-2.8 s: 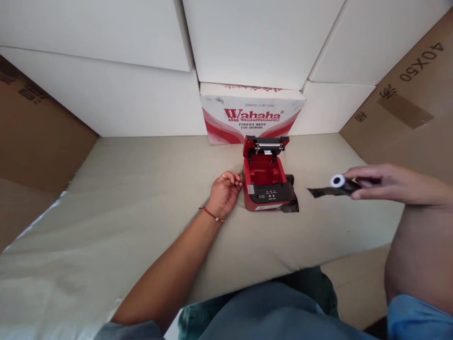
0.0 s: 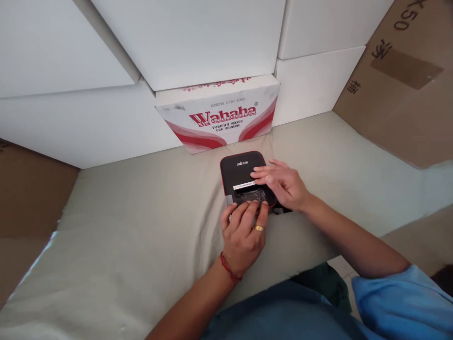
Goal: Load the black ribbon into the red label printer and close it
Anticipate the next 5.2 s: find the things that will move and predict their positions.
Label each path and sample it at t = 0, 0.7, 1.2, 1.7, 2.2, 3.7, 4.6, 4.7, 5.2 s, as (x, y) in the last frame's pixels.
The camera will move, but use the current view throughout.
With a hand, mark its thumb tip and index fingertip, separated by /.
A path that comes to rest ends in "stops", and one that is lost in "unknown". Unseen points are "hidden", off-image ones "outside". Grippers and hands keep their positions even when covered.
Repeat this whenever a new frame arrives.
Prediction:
black ribbon roll: hidden hidden hidden (246, 180) (247, 181) (297, 177) stops
black ribbon roll: (277, 179) (277, 179) (277, 179) (277, 179) (277, 179) (297, 181) (252, 176) (251, 177) (249, 178)
left hand: (257, 214)/(267, 204) (253, 222)/(262, 209) (231, 197)/(216, 164) (234, 197)/(220, 163) (213, 176)/(215, 181) (220, 179)/(218, 187) (222, 178)/(219, 188) (221, 178)/(218, 188) (235, 195)/(226, 172)
right hand: (268, 170)/(252, 178) (267, 205)/(253, 200) (266, 214)/(252, 209) (265, 213)/(254, 214) (248, 176)/(247, 182) (299, 188)/(295, 180) (254, 176)/(248, 170) (253, 176)/(245, 168) (265, 223)/(247, 212)

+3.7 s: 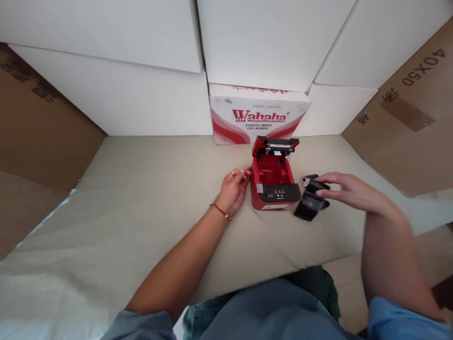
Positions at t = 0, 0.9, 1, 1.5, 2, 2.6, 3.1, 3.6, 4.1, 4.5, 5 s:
black ribbon roll: (312, 185) (269, 175) stops
left hand: (246, 170)/(240, 178) (247, 170)/(241, 179) (246, 170)/(240, 179) (265, 185)/(253, 165) (273, 196)/(254, 167) (273, 196)/(252, 167) (272, 201)/(274, 179) (270, 198)/(268, 174) (254, 185)/(246, 161) (260, 188)/(244, 157) (249, 176)/(245, 162)
right hand: (314, 191)/(309, 184) (273, 175)/(266, 169) (273, 175)/(265, 166) (284, 215)/(271, 202) (300, 195)/(290, 178) (306, 156)/(281, 165) (295, 180)/(277, 174) (292, 185)/(277, 177) (292, 198)/(278, 195) (290, 198)/(277, 196) (279, 170)/(273, 172)

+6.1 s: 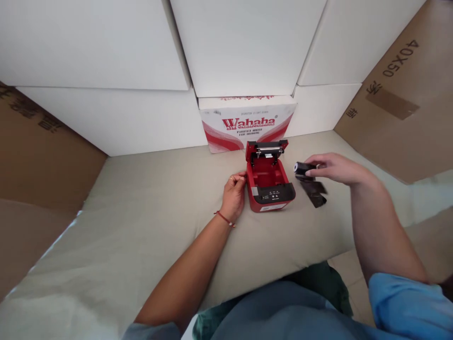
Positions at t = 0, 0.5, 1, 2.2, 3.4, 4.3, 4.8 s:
black ribbon roll: (313, 188) (307, 182) (301, 183) (264, 179) (273, 178) stops
black ribbon roll: (304, 171) (292, 180) stops
left hand: (245, 176)/(241, 182) (246, 181)/(242, 180) (246, 181)/(242, 181) (243, 176)/(241, 175) (276, 211)/(289, 197) (273, 211)/(289, 198) (249, 189)/(240, 173)
right hand: (301, 175)/(300, 173) (308, 183)/(298, 174) (297, 183)/(297, 173) (280, 209)/(271, 191) (296, 150)/(277, 152) (289, 179)/(274, 180) (292, 199)/(275, 203)

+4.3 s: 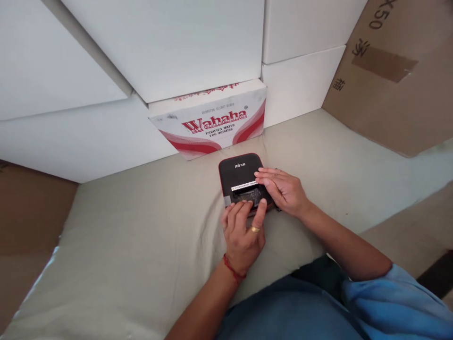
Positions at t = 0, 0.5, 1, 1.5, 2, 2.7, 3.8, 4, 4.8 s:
black ribbon roll: (242, 183) (242, 183) (242, 183) (244, 180) (243, 180) (301, 177) stops
black ribbon roll: (272, 177) (272, 177) (272, 177) (272, 177) (272, 177) (276, 176) (244, 176) stops
left hand: (254, 216)/(266, 202) (225, 196)/(215, 178) (227, 195)/(210, 174) (211, 187)/(217, 189) (218, 187)/(216, 192) (222, 188)/(222, 188) (223, 189)/(221, 191) (224, 189)/(220, 190) (246, 200)/(227, 179)
right hand: (265, 179)/(251, 181) (267, 205)/(252, 209) (263, 208)/(255, 211) (251, 173)/(248, 173) (249, 180)/(245, 176) (277, 175)/(269, 168) (249, 175)/(243, 171) (245, 177)/(236, 170) (272, 169)/(258, 158)

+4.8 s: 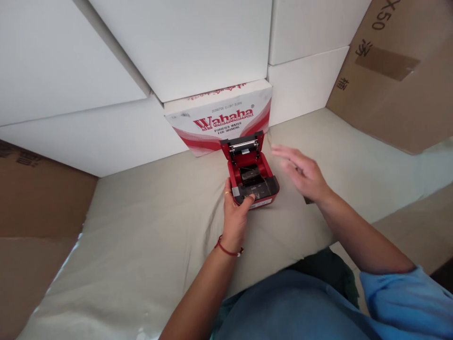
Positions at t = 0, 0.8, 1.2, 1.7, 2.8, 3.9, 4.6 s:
black ribbon roll: (249, 173) (249, 173) (249, 173) (249, 173) (249, 173) (284, 164) (278, 176)
left hand: (253, 193)/(234, 174) (250, 198)/(230, 175) (246, 199)/(231, 173) (235, 195)/(219, 178) (233, 187)/(223, 165) (225, 178)/(224, 180) (221, 173)/(224, 183)
right hand: (277, 164)/(264, 155) (270, 175)/(258, 175) (269, 176)/(257, 175) (268, 182)/(257, 180) (269, 185)/(261, 193) (290, 162)/(286, 160) (306, 175)/(299, 166)

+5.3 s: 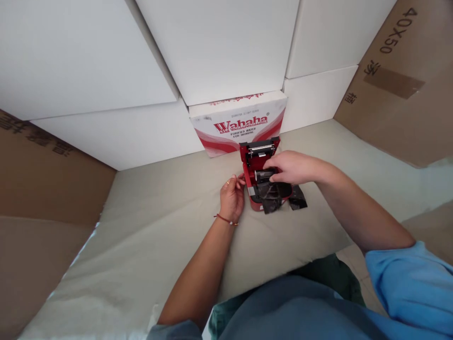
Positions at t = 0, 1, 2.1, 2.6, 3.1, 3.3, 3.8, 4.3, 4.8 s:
left hand: (235, 173)/(236, 188) (239, 174)/(239, 186) (275, 205)/(286, 192) (274, 205)/(288, 193) (275, 205)/(284, 186) (256, 193)/(247, 169) (255, 190)/(244, 169) (247, 187)/(230, 166) (243, 184)/(232, 168)
right hand: (273, 178)/(264, 176) (272, 201)/(261, 187) (302, 165)/(287, 165) (285, 142)/(269, 152) (282, 178)/(271, 179) (282, 177)/(272, 180) (286, 170)/(271, 175) (286, 196)/(272, 195) (280, 182)/(272, 191)

